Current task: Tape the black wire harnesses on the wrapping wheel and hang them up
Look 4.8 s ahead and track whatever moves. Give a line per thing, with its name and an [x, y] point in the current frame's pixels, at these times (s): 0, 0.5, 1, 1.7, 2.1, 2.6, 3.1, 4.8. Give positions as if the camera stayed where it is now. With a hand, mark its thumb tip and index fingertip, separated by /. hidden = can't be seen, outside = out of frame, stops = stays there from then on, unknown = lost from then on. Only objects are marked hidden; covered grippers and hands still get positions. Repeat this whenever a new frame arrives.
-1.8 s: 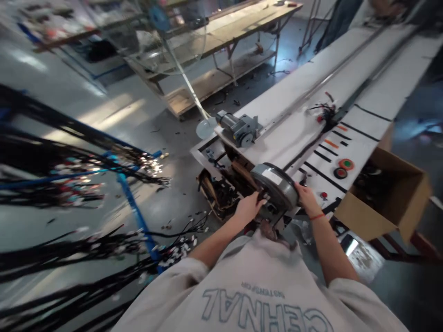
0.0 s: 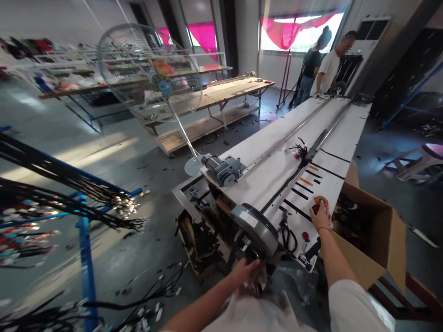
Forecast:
left hand: [260, 260]/[260, 263] [260, 257]/[255, 268] [239, 265]/[238, 267] [239, 269]/[230, 283] [233, 249]/[232, 258] [231, 245]/[232, 253] [232, 246]/[235, 252] [216, 294]/[216, 303]
right hand: [311, 209]/[321, 202] [312, 209]/[321, 202] [312, 209]/[319, 201] [312, 210]/[320, 202] [292, 220]/[290, 214] [241, 241]/[239, 239] [245, 244]/[245, 236] [306, 230]/[315, 233]

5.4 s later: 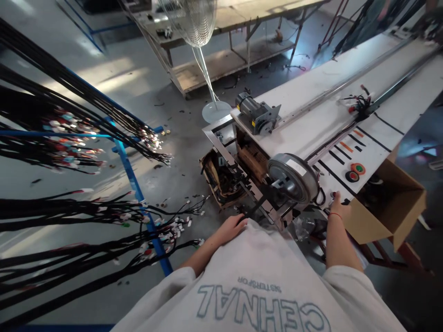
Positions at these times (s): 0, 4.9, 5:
black wire harness: [315, 154] [326, 157] [325, 157]
left hand: [248, 220]/[245, 226] [264, 203]/[262, 196] unknown

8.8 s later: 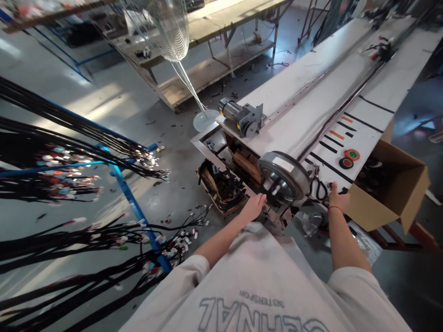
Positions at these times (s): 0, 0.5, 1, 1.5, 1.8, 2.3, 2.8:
left hand: [267, 193]/[264, 204] [257, 204]/[255, 216] [249, 217]/[249, 223] [258, 205]/[259, 210] [266, 199]/[265, 199] [256, 211]/[256, 211] [260, 199]/[262, 207]

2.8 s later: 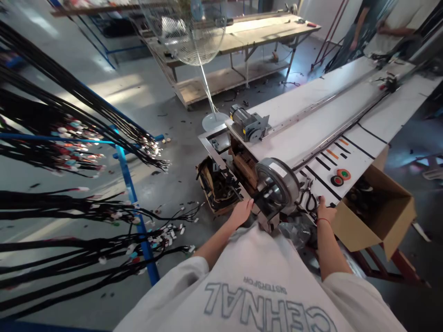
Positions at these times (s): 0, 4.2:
black wire harness: [309, 158] [300, 153]
left hand: [252, 200]/[253, 209] [249, 180]/[249, 187]
right hand: [320, 198]/[331, 207] [309, 187]/[305, 195]

